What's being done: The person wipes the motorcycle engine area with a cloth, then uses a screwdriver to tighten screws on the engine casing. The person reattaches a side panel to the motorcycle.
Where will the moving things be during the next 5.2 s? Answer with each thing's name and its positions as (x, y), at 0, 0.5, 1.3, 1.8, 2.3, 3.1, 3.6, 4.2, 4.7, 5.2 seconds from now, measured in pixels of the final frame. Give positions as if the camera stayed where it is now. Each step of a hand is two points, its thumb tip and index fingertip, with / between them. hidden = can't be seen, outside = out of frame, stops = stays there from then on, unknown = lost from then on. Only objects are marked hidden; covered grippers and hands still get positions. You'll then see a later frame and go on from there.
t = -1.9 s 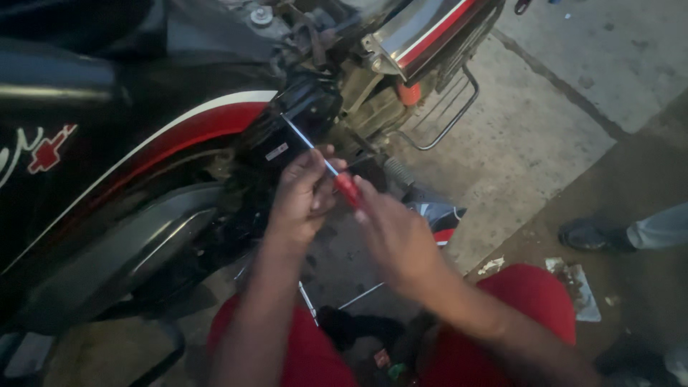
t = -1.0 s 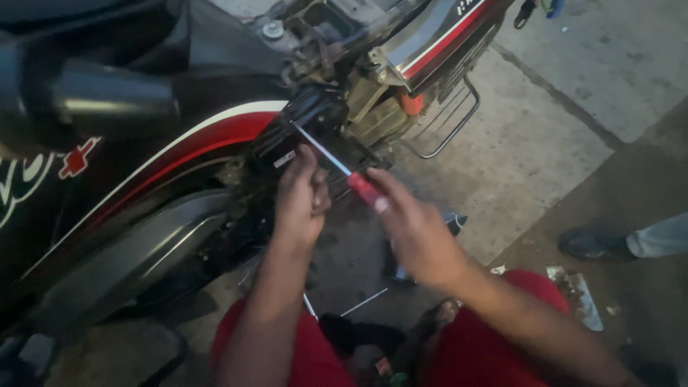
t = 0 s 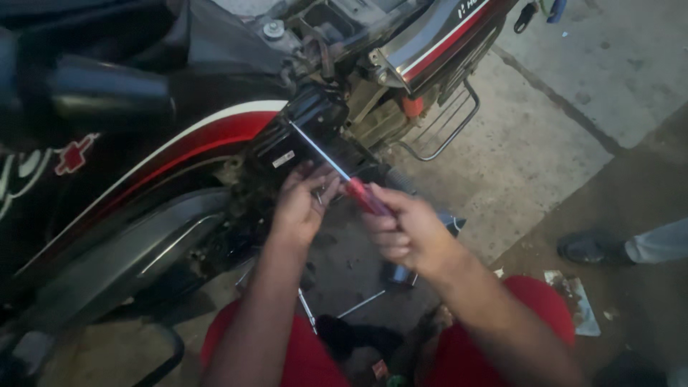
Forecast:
red-handled screwdriver: (350, 182) (352, 183) (385, 208) (396, 239) (399, 236) (345, 244) (339, 231) (330, 234) stops
left hand: (322, 181)/(314, 162) (318, 179)/(307, 164) (321, 171)/(306, 163) (327, 167)/(312, 162) (338, 164)/(323, 156) (288, 188)/(298, 184) (282, 182)/(292, 181) (312, 218)/(318, 216) (321, 225)/(330, 215) (319, 219)/(326, 211)
right hand: (354, 199)/(344, 189) (354, 193)/(340, 185) (388, 221)/(381, 204) (401, 251)/(396, 233) (406, 246)/(395, 235) (347, 253)/(344, 236) (344, 236)/(335, 224) (359, 238)/(342, 245) (359, 278)/(351, 248) (369, 274)/(364, 248)

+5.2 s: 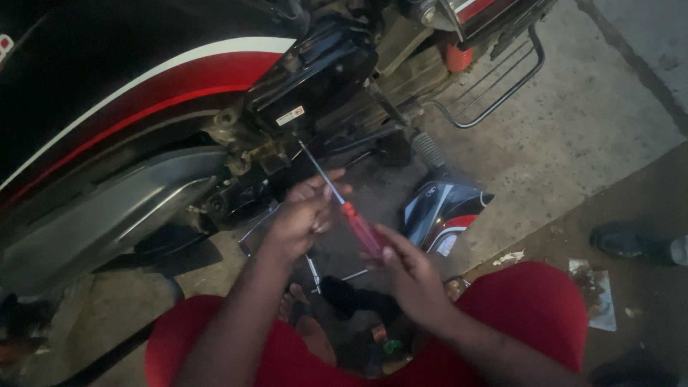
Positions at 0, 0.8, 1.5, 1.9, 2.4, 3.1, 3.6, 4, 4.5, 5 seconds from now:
red-handled screwdriver: (345, 205) (347, 203) (344, 202) (344, 201) (343, 203) (339, 194) (332, 198) (343, 192) (346, 199) (347, 196)
left hand: (329, 187)/(338, 178) (326, 179)/(337, 174) (331, 179)/(336, 175) (333, 179)/(340, 173) (333, 186)/(336, 177) (330, 172)/(337, 175) (322, 168)/(326, 165) (325, 179)/(326, 170) (336, 179)/(338, 174) (335, 181)/(341, 176)
right hand: (380, 256)/(378, 225) (374, 260)/(376, 229) (372, 263)/(373, 228) (370, 260)/(377, 225) (370, 258)/(374, 220) (366, 256)/(374, 228) (358, 260)/(368, 231) (365, 257)/(378, 230) (371, 261)/(384, 229) (365, 248)/(374, 220)

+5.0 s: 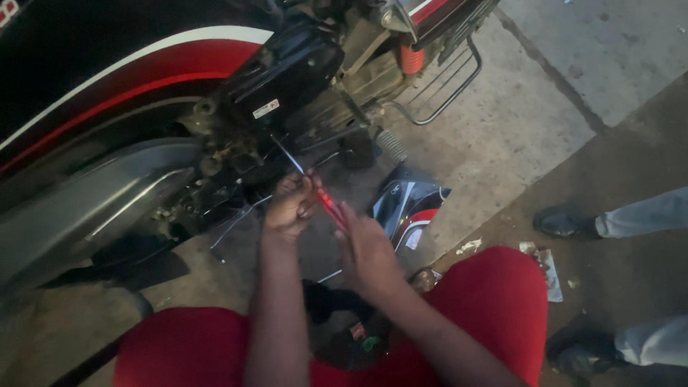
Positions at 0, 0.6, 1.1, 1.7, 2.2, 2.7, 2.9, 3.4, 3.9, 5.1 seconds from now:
red-handled screwdriver: (319, 191) (317, 190) (316, 191) (320, 186) (313, 189) (333, 210) (334, 209) (343, 217) (298, 199) (290, 194)
left hand: (306, 179)/(311, 174) (296, 168)/(306, 164) (296, 164)/(303, 160) (277, 172)/(275, 163) (258, 159)/(265, 151) (259, 161)/(268, 151) (259, 160)/(268, 151) (260, 155)/(267, 142) (221, 125)/(223, 116) (255, 168)/(266, 151)
right hand: (342, 238)/(348, 211) (343, 208)/(334, 197) (334, 195)/(325, 203) (326, 189)/(320, 199) (322, 183)/(316, 205) (345, 234)/(333, 199) (349, 232)/(337, 201) (347, 233)/(334, 206) (321, 234)/(312, 194) (309, 187)/(292, 186)

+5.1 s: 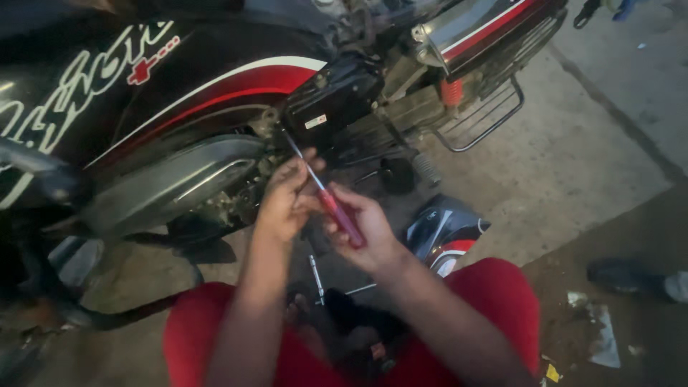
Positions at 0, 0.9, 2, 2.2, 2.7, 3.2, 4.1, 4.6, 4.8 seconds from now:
left hand: (298, 168)/(309, 156) (290, 140)/(298, 130) (316, 173)/(329, 165) (307, 165)/(320, 158) (311, 165)/(324, 160) (315, 163)/(328, 165) (318, 164)/(323, 160) (319, 164)/(326, 165) (311, 170)/(320, 164)
right hand: (339, 185)/(325, 184) (357, 207)/(339, 212) (352, 236)/(356, 210) (359, 231)/(353, 213) (340, 233)/(340, 209) (323, 247)/(343, 203) (330, 248)/(346, 213) (336, 243)/(346, 213) (358, 232)/(354, 238)

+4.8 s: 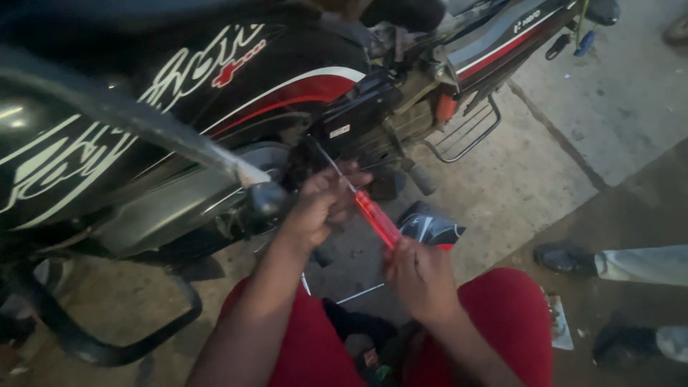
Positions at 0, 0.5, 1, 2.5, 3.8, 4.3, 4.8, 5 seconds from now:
red-handled screwdriver: (358, 195) (355, 194) (352, 196) (354, 198) (365, 194) (350, 195) (430, 231) (441, 226)
left hand: (342, 181)/(347, 174) (340, 177)/(345, 172) (341, 178)/(345, 171) (327, 158)/(341, 161) (311, 181)/(307, 170) (313, 173)/(313, 161) (359, 166)/(354, 153) (377, 157)/(372, 146)
right hand: (397, 241)/(389, 247) (395, 245)/(391, 244) (383, 238)/(383, 233) (368, 221)/(367, 210) (358, 219)/(368, 189) (357, 194)/(346, 209) (433, 244)/(429, 218) (444, 240)/(440, 217)

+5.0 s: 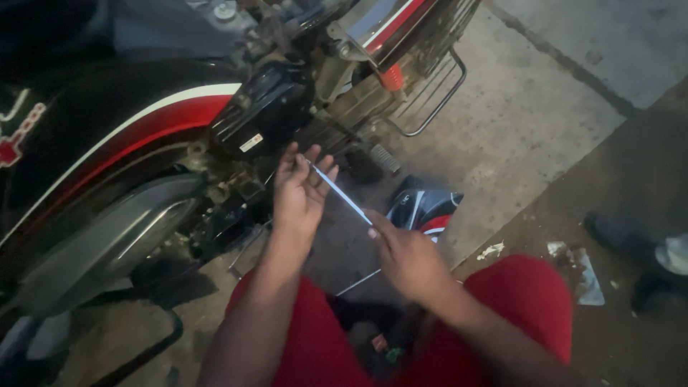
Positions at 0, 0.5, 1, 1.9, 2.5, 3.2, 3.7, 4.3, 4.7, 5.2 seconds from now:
red-handled screwdriver: (369, 223) (396, 187) (366, 131) stops
left hand: (300, 158)/(296, 146) (326, 122)/(331, 113) (314, 90)/(317, 81) (347, 124)/(355, 111) (340, 120)/(346, 99) (345, 107)/(346, 97) (347, 111)/(348, 101) (345, 117)/(339, 103) (345, 109)/(343, 97) (342, 106)/(342, 95)
right hand: (374, 237)/(367, 212) (395, 189)/(388, 175) (372, 140)/(371, 120) (375, 135)/(380, 125) (399, 170)/(402, 151) (396, 175)/(425, 135) (398, 182)/(422, 145) (395, 173)/(409, 138) (397, 171)/(397, 153) (394, 171)/(395, 153)

